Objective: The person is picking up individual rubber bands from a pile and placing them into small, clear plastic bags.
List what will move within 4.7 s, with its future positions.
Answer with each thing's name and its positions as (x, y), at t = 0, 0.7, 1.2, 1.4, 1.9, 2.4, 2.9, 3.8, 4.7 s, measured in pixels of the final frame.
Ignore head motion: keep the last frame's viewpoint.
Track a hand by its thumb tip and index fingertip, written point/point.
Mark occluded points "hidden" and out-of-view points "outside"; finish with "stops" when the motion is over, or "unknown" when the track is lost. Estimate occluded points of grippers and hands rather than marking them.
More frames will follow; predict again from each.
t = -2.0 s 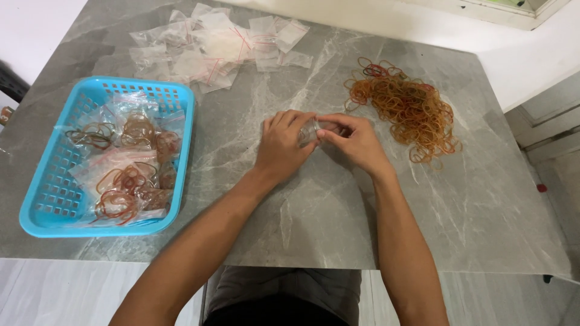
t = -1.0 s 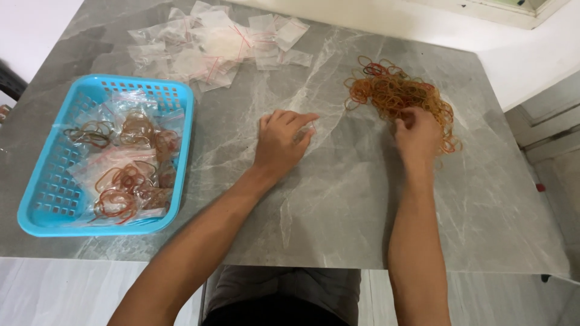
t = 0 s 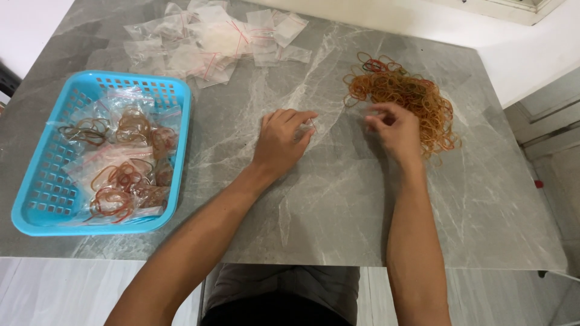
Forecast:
small clear zip bag: (305, 127) (306, 127) (304, 125) (306, 126) (310, 132) (313, 130) (311, 129) (313, 127) (315, 134)
reddish rubber band: (369, 115) (344, 127) (346, 125) (350, 128) (314, 124) (317, 127) hidden hidden hidden
left hand: (310, 131)/(316, 116) (310, 132)/(316, 119) (310, 130)/(314, 113) (311, 131)/(316, 112) (315, 138)/(321, 114) (320, 137)/(322, 113) (321, 139)/(321, 111) (319, 137)/(321, 115) (326, 149)/(324, 110)
right hand: (364, 119)/(368, 110) (344, 129)/(345, 125) (348, 128)/(349, 126) (352, 130)/(357, 131) (318, 129)/(318, 123) (329, 131)/(313, 128) (315, 128)/(321, 147) (321, 128)/(318, 122) (319, 129)/(318, 133)

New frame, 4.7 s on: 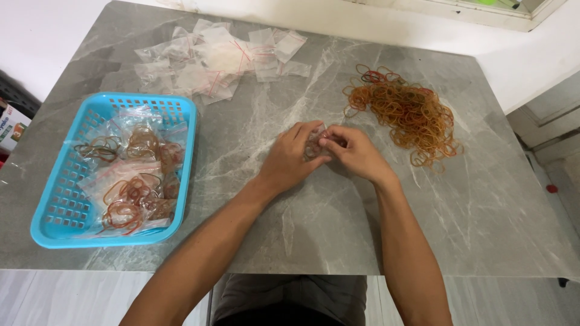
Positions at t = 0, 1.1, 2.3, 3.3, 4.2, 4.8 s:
small clear zip bag: (314, 145) (316, 158) (310, 153) (315, 130) (152, 149) (160, 170)
left hand: (327, 159)/(322, 122) (318, 138)/(318, 139) (313, 130)/(308, 149) (287, 113)/(299, 140) (296, 125)/(302, 143) (296, 127)/(298, 142)
right hand: (319, 140)/(318, 144) (322, 143)/(325, 129) (318, 143)/(320, 151) (335, 108)/(333, 108) (148, 153)/(146, 132) (230, 92)/(228, 90)

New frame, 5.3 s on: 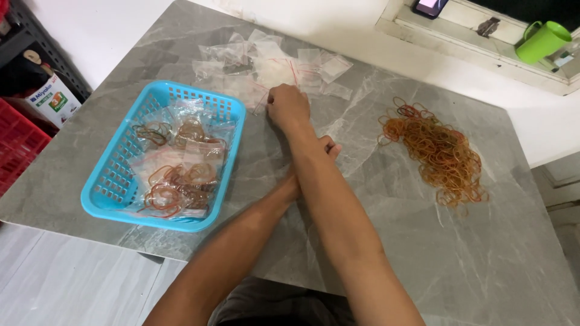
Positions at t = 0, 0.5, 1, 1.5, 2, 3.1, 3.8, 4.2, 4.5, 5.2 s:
small clear zip bag: hidden (278, 96) (308, 114) (363, 166) (351, 163) (354, 162) (359, 162) (366, 167) (362, 165) (354, 162)
left hand: (274, 157)/(273, 166) (345, 164)/(341, 169) (350, 169)/(348, 170) (354, 162)/(355, 165) (357, 156)/(349, 161) (346, 160)/(348, 155) (360, 163)/(367, 152) (364, 183)/(373, 151) (364, 178)/(372, 152) (360, 171)/(364, 153)
right hand: (272, 104)/(271, 103) (281, 87)/(280, 95) (320, 95)/(318, 99) (376, 153)/(378, 154) (349, 169)/(360, 163) (363, 165)/(363, 156) (365, 164)/(365, 162) (368, 166)/(366, 163) (369, 166)/(368, 163) (422, 160)/(427, 151)

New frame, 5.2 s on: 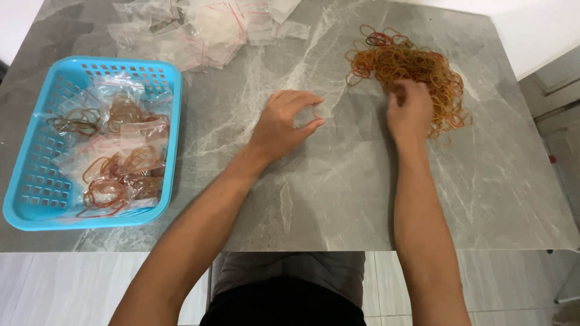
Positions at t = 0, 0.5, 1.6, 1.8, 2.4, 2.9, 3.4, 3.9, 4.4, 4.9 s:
brown rubber band: hidden (388, 89) (315, 114) hidden hidden hidden hidden hidden hidden hidden
red rubber band: hidden hidden hidden hidden hidden hidden hidden hidden (439, 85) (410, 97)
right hand: (392, 95)/(396, 84) (392, 84)/(395, 80) (318, 117)/(313, 116) (323, 115)/(310, 129) (315, 124)/(316, 117) (312, 129)/(321, 112) (451, 90)/(448, 84) (430, 96)/(432, 96) (437, 84)/(452, 69) (414, 90)/(429, 73)

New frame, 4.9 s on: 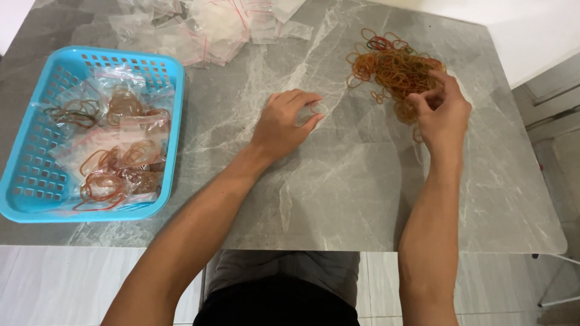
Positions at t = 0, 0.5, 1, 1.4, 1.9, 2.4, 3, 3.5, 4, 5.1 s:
small clear zip bag: (310, 110) (310, 111) (314, 114) (316, 120) (317, 119) (315, 113) (312, 127) (314, 116) (313, 113) (312, 122)
red rubber band: (411, 101) (402, 105) (359, 102) (322, 118) (324, 119) (318, 116) (316, 116) (314, 116) (312, 113) hidden
tan rubber band: hidden hidden hidden (393, 124) (393, 124) (393, 124) (393, 124) (393, 124) (388, 123) (318, 117)
left hand: (318, 115)/(321, 99) (319, 117)/(321, 101) (321, 121)/(325, 102) (323, 129)/(331, 108) (323, 125)/(329, 105) (321, 120)/(328, 98) (330, 130)/(333, 109) (323, 121)/(328, 100) (321, 120)/(327, 98) (322, 127)/(331, 104)
right hand: (414, 94)/(430, 77) (409, 99)/(411, 82) (361, 101)/(358, 98) (327, 121)/(324, 116) (322, 118)/(314, 128) (325, 118)/(326, 105) (314, 130)/(318, 134) (331, 111)/(328, 107) (384, 130)/(397, 126) (322, 121)/(316, 117)

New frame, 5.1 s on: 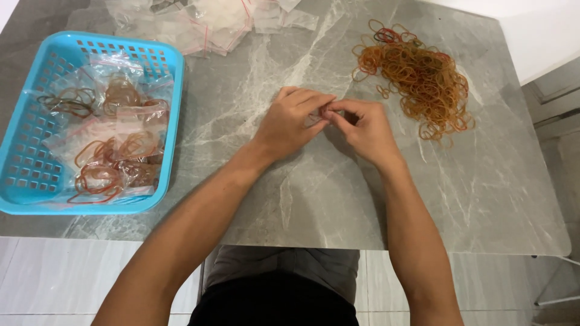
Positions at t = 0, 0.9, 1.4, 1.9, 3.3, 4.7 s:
small clear zip bag: (314, 116) (316, 105) (357, 95) (324, 116) (320, 108) (315, 111)
left hand: (325, 122)/(335, 98) (320, 113)/(327, 89) (322, 115)/(326, 94) (336, 127)/(336, 104) (329, 122)/(331, 93) (330, 110)/(322, 95)
right hand: (325, 115)/(319, 111) (339, 99)/(327, 103) (367, 102)/(371, 91) (349, 117)/(339, 106) (372, 92)/(373, 86) (371, 90)/(363, 74)

